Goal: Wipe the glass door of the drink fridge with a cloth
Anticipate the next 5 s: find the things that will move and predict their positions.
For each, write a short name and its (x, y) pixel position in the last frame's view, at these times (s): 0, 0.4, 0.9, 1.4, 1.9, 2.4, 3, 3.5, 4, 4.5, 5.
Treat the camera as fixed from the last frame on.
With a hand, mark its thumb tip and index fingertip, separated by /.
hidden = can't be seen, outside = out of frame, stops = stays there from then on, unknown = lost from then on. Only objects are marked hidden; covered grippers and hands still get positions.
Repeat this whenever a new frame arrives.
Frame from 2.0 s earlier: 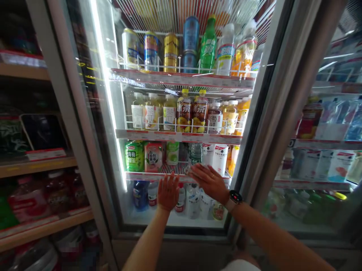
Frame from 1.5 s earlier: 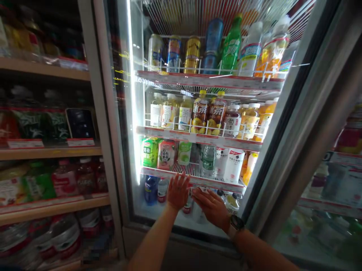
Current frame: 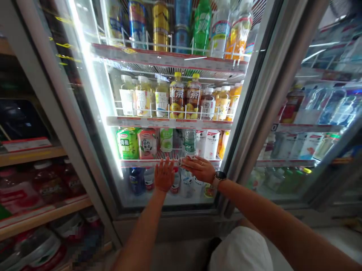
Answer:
small grey-brown cloth: (189, 163) (188, 164) (189, 165) (189, 168) (190, 173) (188, 177) (213, 159) (185, 182) (208, 158) (183, 183) (205, 155)
right hand: (191, 168)/(181, 167) (190, 170)/(181, 169) (190, 171)/(180, 170) (190, 172)/(180, 170) (193, 177)/(184, 173) (188, 183)/(178, 180) (209, 164)/(209, 157) (187, 186)/(178, 185) (208, 165)/(205, 157) (186, 187)/(175, 187) (206, 161)/(202, 152)

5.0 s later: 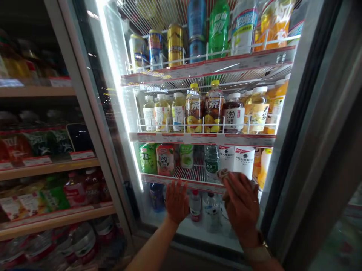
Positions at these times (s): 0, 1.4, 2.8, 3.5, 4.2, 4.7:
small grey-brown cloth: (230, 183) (198, 200) (185, 154) (177, 174) (175, 165) (179, 164)
left hand: (185, 196)/(186, 185) (188, 196)/(186, 184) (162, 163)/(154, 148) stops
right hand: (233, 192)/(224, 179) (199, 208)/(189, 204) (186, 164)/(171, 161) (176, 183)/(167, 181) (176, 174)/(164, 172) (180, 174)/(168, 172)

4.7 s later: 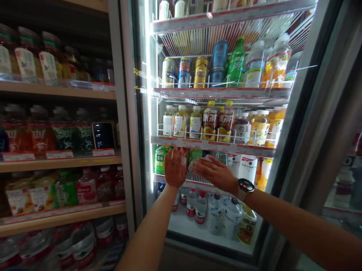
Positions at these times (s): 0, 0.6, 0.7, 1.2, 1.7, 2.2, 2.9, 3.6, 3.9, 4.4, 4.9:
small grey-brown cloth: (202, 165) (198, 167) (200, 170) (200, 181) (208, 154) (216, 165) (219, 184) (242, 172) (220, 198) (258, 180) (228, 207)
left hand: (184, 164)/(181, 150) (185, 163)/(182, 150) (185, 163)/(182, 150) (185, 163)/(182, 150) (185, 164)/(182, 150) (185, 163)/(182, 150) (212, 188)/(209, 169) (210, 184)/(210, 169) (210, 183)/(211, 169) (211, 184)/(211, 171) (213, 192)/(215, 180)
right hand: (202, 173)/(192, 170) (201, 175)/(190, 173) (200, 179)/(190, 177) (200, 190)/(191, 187) (209, 161)/(198, 158) (218, 172)/(206, 167) (218, 191)/(212, 188) (240, 182)/(239, 172) (220, 205)/(210, 199) (255, 189)/(255, 178) (231, 214)/(219, 207)

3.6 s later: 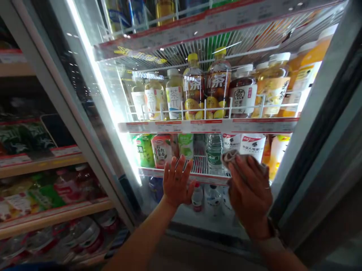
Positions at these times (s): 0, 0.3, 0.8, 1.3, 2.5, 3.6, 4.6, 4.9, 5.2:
small grey-brown cloth: (238, 165) (208, 198) (262, 175) (220, 206) (229, 196) (251, 172) (244, 174) (216, 207) (211, 213)
left hand: (194, 180)/(191, 162) (194, 179)/(191, 163) (195, 180)/(191, 165) (201, 189)/(199, 175) (200, 190)/(199, 176) (197, 189)/(200, 176) stops
right hand: (235, 178)/(231, 167) (208, 206)/(194, 200) (259, 185)/(258, 174) (223, 215)/(209, 207) (233, 201)/(219, 194) (245, 182)/(249, 171) (242, 184)/(238, 172) (221, 216)/(206, 209) (213, 220)/(201, 214)

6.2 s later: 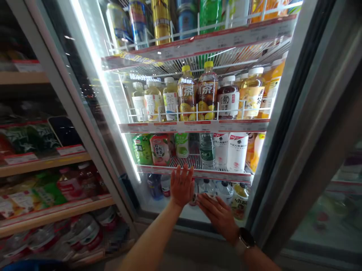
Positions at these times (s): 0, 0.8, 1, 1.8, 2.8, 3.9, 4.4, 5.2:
small grey-brown cloth: (206, 202) (210, 180) (207, 202) (198, 156) (159, 136) (157, 156) (150, 150) (167, 181)
left hand: (191, 181)/(192, 169) (192, 182)/(193, 169) (192, 183)/(193, 169) (161, 173)/(154, 159) (161, 172)/(155, 160) (141, 156)/(127, 143) stops
right hand: (209, 208)/(196, 203) (213, 188)/(202, 178) (210, 207)/(195, 200) (196, 168)/(192, 155) (163, 146)/(147, 134) (161, 165)/(145, 157) (153, 160)/(137, 156) (169, 188)/(160, 186)

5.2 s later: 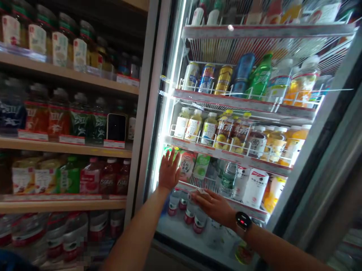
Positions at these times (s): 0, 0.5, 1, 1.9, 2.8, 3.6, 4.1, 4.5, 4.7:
small grey-brown cloth: (200, 196) (254, 182) (246, 205) (245, 213) (241, 212) (243, 205) (243, 210) (258, 208) (244, 215)
left hand: (180, 167)/(179, 154) (186, 169)/(182, 155) (230, 196)/(233, 181) (229, 197)/(232, 182) (227, 196)/(232, 182) (226, 197)/(230, 183) (226, 197)/(230, 184) (227, 199)/(229, 186) (227, 200)/(229, 186)
right hand: (202, 203)/(192, 199) (255, 187)/(242, 179) (248, 212)/(238, 204) (249, 220)/(238, 213) (243, 221)/(233, 211) (247, 215)/(240, 204) (246, 219)/(235, 209) (257, 217)/(254, 206) (247, 226)/(236, 214)

